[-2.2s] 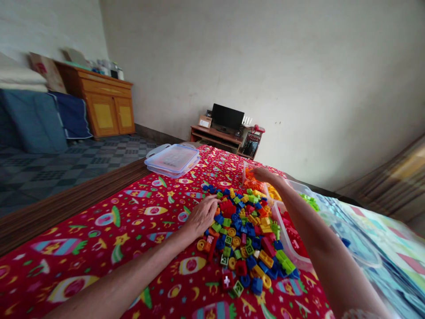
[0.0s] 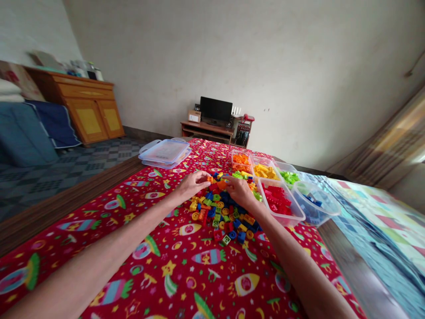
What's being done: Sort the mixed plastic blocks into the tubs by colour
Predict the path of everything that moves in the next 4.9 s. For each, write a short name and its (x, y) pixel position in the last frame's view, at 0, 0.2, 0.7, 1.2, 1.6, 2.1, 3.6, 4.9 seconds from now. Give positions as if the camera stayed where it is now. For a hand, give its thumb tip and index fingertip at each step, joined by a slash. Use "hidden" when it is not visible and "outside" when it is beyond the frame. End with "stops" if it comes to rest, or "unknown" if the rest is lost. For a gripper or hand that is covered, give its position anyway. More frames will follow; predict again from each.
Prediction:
small orange block: (211, 180) (212, 178) (217, 183) (227, 176) hidden hidden hidden hidden
orange block: (222, 185) (219, 181) (221, 183) (230, 176) hidden hidden hidden hidden
left hand: (212, 184)/(210, 180) (214, 183)/(212, 179) (219, 183)/(219, 182) (214, 176)/(215, 181) (210, 174)/(211, 180) (216, 180)/(216, 185) (223, 190)/(224, 188) (216, 193)/(223, 189)
right hand: (228, 187)/(221, 178) (223, 185)/(219, 180) (217, 189)/(213, 179) (226, 181)/(222, 176) (248, 151)/(249, 143) (254, 167)/(248, 165) (227, 189)/(222, 181) (250, 154)/(247, 155)

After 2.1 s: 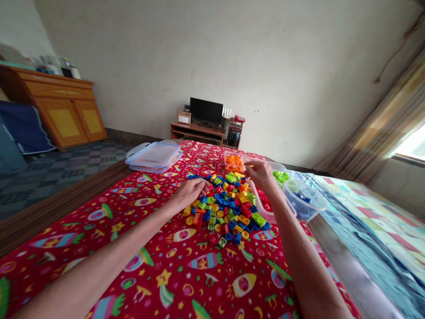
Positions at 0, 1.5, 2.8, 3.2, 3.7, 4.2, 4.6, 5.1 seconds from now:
left hand: (210, 182)/(210, 188) (217, 192)/(218, 190) (210, 195)/(217, 190) (209, 196)/(217, 192) (209, 196)/(217, 192) (209, 195)/(217, 192) (200, 182)/(206, 182) (207, 191)/(215, 187)
right hand: (247, 168)/(241, 166) (221, 191)/(216, 183) (243, 155)/(240, 156) (247, 163)/(242, 162) (235, 190)/(231, 187) (238, 185)/(228, 181) (227, 195)/(218, 190) (227, 195)/(220, 195)

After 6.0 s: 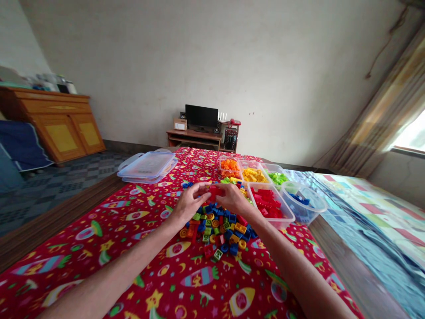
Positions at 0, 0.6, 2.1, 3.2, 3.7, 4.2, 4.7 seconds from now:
large red block: (216, 191) (219, 187) (265, 175) hidden hidden hidden hidden
small red block: hidden hidden hidden hidden (192, 204) (183, 199) (180, 195)
left hand: (212, 193)/(211, 185) (209, 189)/(210, 185) (190, 209)/(196, 203) (198, 201)/(199, 194) (197, 207)/(197, 208) (186, 205)/(187, 202) (186, 200)/(182, 198)
right hand: (215, 198)/(207, 192) (214, 193)/(213, 189) (265, 179)/(261, 178) (236, 189)/(232, 194) (232, 192)/(229, 194) stops

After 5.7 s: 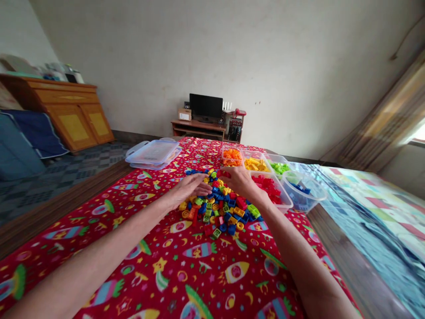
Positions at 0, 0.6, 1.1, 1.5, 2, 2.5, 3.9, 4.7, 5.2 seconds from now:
bunch of yellow blocks: hidden hidden hidden hidden (228, 184) (218, 184) (211, 178) (217, 190) (217, 192)
left hand: (207, 175)/(209, 178) (194, 186)/(197, 184) (195, 186)/(195, 184) (200, 187)/(201, 184) (201, 190)/(203, 185) (208, 180)/(208, 182) (210, 180)/(210, 183) (204, 176)/(210, 184) (204, 179)/(208, 188)
right hand: (220, 177)/(219, 178) (265, 170)/(265, 168) (241, 180)/(239, 185) (234, 193)/(230, 192) (232, 187)/(221, 178) (219, 189)/(208, 173) (209, 185)/(203, 173) (217, 192)/(209, 186) (216, 193)/(208, 190)

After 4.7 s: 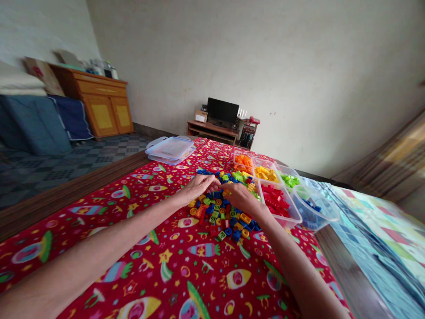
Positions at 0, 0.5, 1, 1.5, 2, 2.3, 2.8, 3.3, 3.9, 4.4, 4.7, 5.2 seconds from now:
bunch of yellow blocks: (226, 192) (227, 195) (234, 186) (270, 163) hidden hidden hidden hidden hidden hidden hidden hidden
small yellow block: hidden hidden hidden hidden hidden hidden hidden (227, 174) (236, 174) (241, 174) stops
left hand: (217, 177)/(221, 185) (217, 180)/(218, 189) (214, 187)/(220, 184) (212, 187)/(217, 190) (214, 187)/(220, 189) (235, 195)/(237, 194) (235, 183)/(231, 186) (230, 175)/(229, 173) (228, 168)/(228, 171) (217, 173)/(222, 171) (219, 177)/(223, 176) (228, 175)/(227, 166)
right hand: (227, 195)/(219, 188) (225, 195)/(217, 191) (233, 188)/(226, 184) (268, 165)/(267, 159) (282, 155)/(277, 153) (307, 151)/(301, 150) (253, 176)/(247, 176) (241, 188)/(235, 181) (238, 178)/(235, 171) (247, 173)/(245, 168) (245, 177)/(242, 171) (242, 178)/(240, 173)

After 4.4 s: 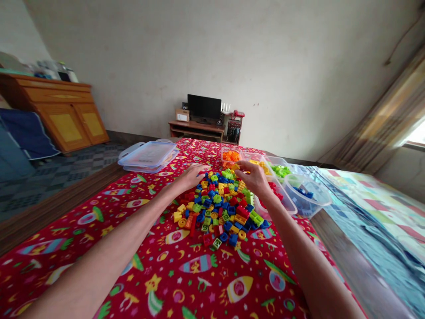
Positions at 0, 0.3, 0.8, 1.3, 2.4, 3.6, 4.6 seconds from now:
small yellow block: (230, 172) (233, 172) (231, 174) (229, 171) (258, 157) hidden hidden
small yellow block: hidden (209, 174) (212, 173) (225, 175) (260, 158) hidden hidden
left hand: (205, 174)/(210, 171) (208, 179)/(212, 176) (216, 175)/(214, 166) (227, 172)/(226, 171) (225, 174)/(224, 176) (240, 219)/(245, 209) (218, 170)/(220, 171)
right hand: (236, 171)/(233, 165) (235, 175)/(231, 169) (232, 176)/(228, 171) (226, 176)/(224, 169) (254, 160)/(254, 161) (248, 170)/(244, 173) (235, 190)/(229, 194)

